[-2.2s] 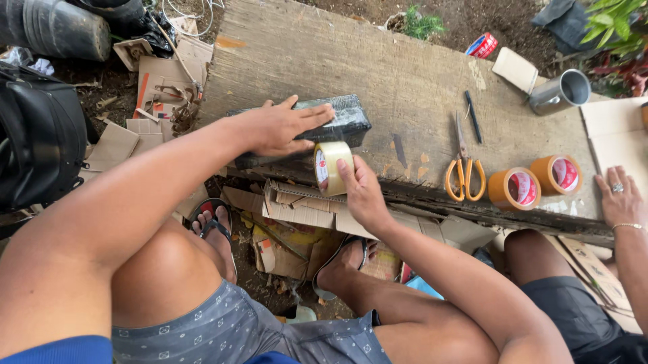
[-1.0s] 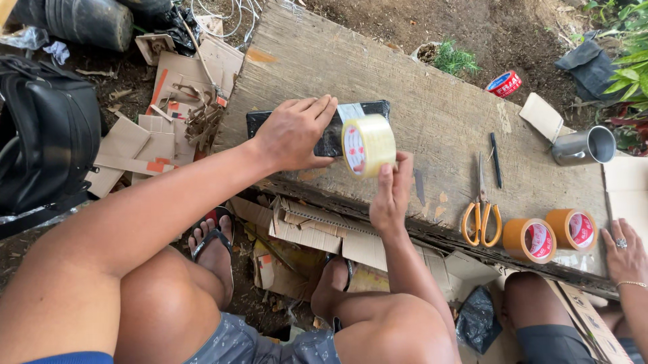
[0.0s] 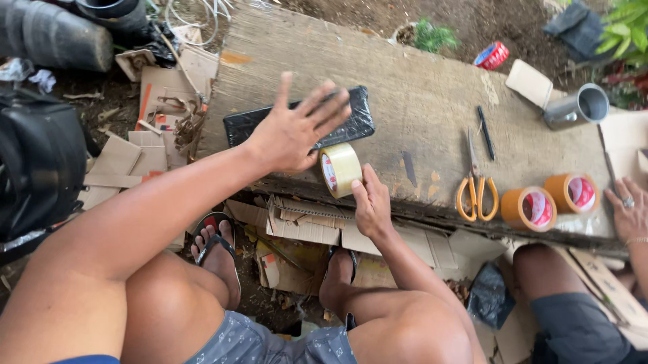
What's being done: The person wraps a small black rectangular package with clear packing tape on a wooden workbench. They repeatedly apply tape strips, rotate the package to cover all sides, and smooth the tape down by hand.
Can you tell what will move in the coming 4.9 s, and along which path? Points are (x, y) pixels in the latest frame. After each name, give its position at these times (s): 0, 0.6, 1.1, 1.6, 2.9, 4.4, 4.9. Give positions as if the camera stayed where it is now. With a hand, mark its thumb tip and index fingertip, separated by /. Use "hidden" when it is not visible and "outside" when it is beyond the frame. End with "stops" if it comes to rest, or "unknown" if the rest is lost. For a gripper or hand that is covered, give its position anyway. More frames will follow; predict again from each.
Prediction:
black rectangular package: (300, 122) (308, 153) (304, 132) (303, 142) (292, 75) (305, 96) (302, 93)
clear packing tape roll: (340, 170) (348, 150) (347, 153) (345, 184) (332, 60) (349, 73) (344, 60)
left hand: (319, 151)/(347, 103) (321, 146)/(344, 113) (314, 164)/(315, 102) (316, 176)/(340, 118) (303, 106)/(303, 56) (323, 126)/(321, 67) (326, 126)/(318, 69)
right hand: (356, 178)/(353, 177) (359, 171)/(355, 157) (365, 166)/(358, 169) (356, 185)/(359, 193) (345, 51)/(331, 55) (362, 84)/(353, 83) (358, 66)/(355, 78)

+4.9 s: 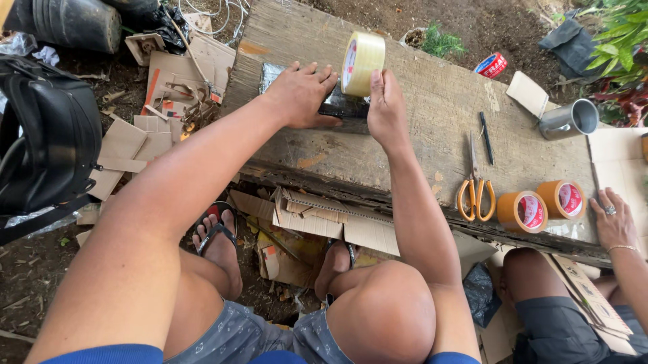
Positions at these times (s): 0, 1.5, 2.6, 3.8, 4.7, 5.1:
black rectangular package: (320, 93) (324, 100) (324, 100) (324, 100) (313, 105) (337, 139)
clear packing tape roll: (362, 65) (345, 157) (347, 162) (351, 163) (318, 236) (238, 136)
left hand: (339, 127)/(334, 71) (402, 95)/(374, 62) (358, 163)/(354, 140) (362, 162)/(345, 136) (336, 248)/(341, 228) (278, 149)/(289, 79)
right hand: (377, 72)/(370, 83) (357, 150)/(359, 165) (409, 168)/(417, 164) (382, 137)/(372, 132) (333, 132)/(334, 84) (367, 136)/(405, 100)

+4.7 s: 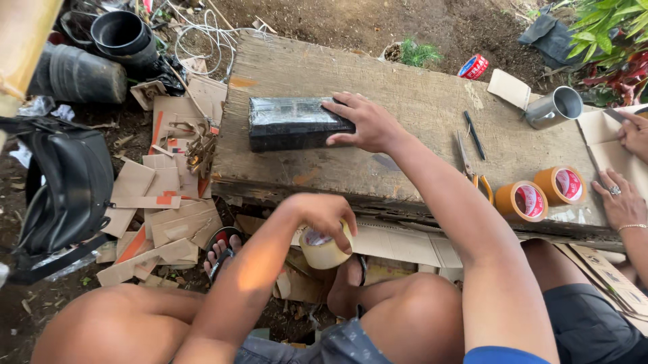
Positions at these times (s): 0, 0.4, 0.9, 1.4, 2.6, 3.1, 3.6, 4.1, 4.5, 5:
black rectangular package: (306, 122) (328, 148) (323, 145) (330, 169) (325, 129) stops
clear packing tape roll: (325, 244) (240, 154) (243, 205) (222, 233) (337, 199) (333, 185) (335, 180) (335, 181) (336, 183) (333, 174)
left hand: (342, 252)/(347, 235) (274, 160)/(280, 101) (264, 197)/(246, 147) (239, 222)/(257, 185) (338, 167)/(332, 146) (310, 126)/(299, 97) (313, 118)/(307, 93) (312, 120)/(307, 99) (304, 122)/(309, 89) (299, 156)/(311, 114)
right hand: (330, 146)/(325, 103) (360, 145)/(391, 108) (358, 136)/(377, 117) (359, 136)/(384, 167) (316, 220)/(332, 196) (346, 182)/(343, 195) (349, 174)/(343, 190) (349, 175)/(344, 190) (350, 177)/(344, 193) (348, 169)/(339, 180)

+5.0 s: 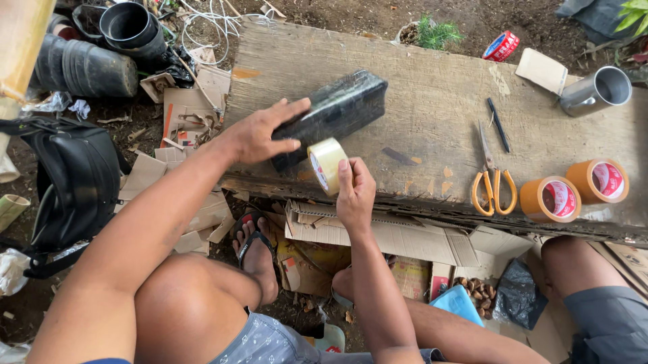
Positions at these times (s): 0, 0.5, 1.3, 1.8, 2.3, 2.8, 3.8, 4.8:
black rectangular package: (324, 118) (309, 100) (311, 100) (331, 146) (330, 137) (332, 121) (317, 99) (327, 120)
clear packing tape roll: (329, 166) (310, 114) (315, 155) (321, 163) (321, 147) (325, 177) (311, 107) (300, 106)
left hand: (294, 148)/(306, 102) (294, 156)/(275, 80) (289, 147)/(274, 79) (293, 151)/(294, 125) (301, 181)/(292, 113) (298, 164)/(288, 99) (290, 125)/(278, 81) (291, 156)/(281, 94)
right hand: (345, 161)/(337, 172) (327, 122)/(317, 128) (333, 152)/(328, 163) (334, 171)/(326, 162) (342, 166)/(329, 162) (343, 178)/(338, 190) (336, 110)/(322, 125) (311, 111)/(302, 116)

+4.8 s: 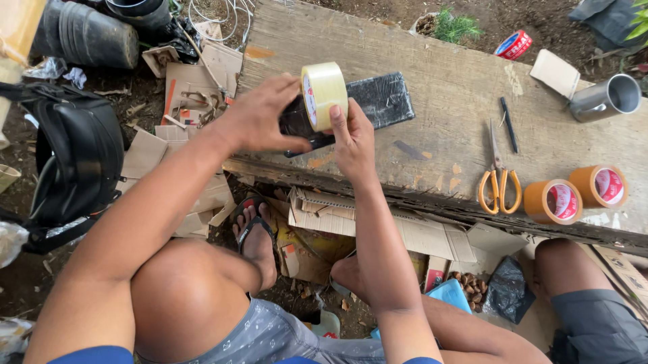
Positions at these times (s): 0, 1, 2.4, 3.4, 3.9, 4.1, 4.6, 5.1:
clear packing tape roll: (324, 96) (329, 161) (330, 182) (332, 186) (331, 192) (328, 210) (314, 261) (197, 226)
left hand: (307, 146)/(299, 81) (350, 106)/(326, 73) (322, 168)/(303, 150) (344, 190)/(312, 138) (342, 192)/(336, 164) (346, 212)/(343, 186) (331, 279)/(329, 252) (227, 236)/(215, 210)
right hand: (336, 103)/(323, 106) (347, 163)/(342, 177) (343, 176)/(343, 186) (358, 147)/(343, 146) (325, 151)/(324, 119) (317, 146)/(316, 111) (313, 152)/(318, 112) (324, 152)/(320, 109)

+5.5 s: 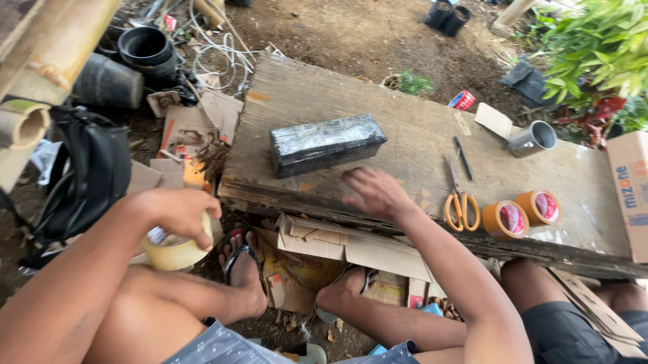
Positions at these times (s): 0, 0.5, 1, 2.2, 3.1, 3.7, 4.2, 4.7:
black rectangular package: (327, 145) (327, 145) (330, 166) (386, 165) (264, 173) (285, 174) (290, 144) (317, 159)
clear packing tape roll: (177, 244) (183, 232) (178, 235) (186, 243) (229, 262) (199, 269) (195, 274) (200, 263)
left hand: (203, 248)/(213, 217) (207, 238)/(220, 199) (201, 241)/(212, 203) (212, 249)/(235, 202) (251, 261)/(264, 226) (210, 279)/(261, 208) (209, 289)/(262, 238) (214, 279)/(256, 222)
right hand: (343, 195)/(343, 174) (355, 154)/(368, 108) (364, 184)/(364, 133) (392, 181)/(354, 160) (272, 231)/(300, 170) (303, 203)/(324, 189) (307, 178)/(327, 150) (330, 188)/(327, 165)

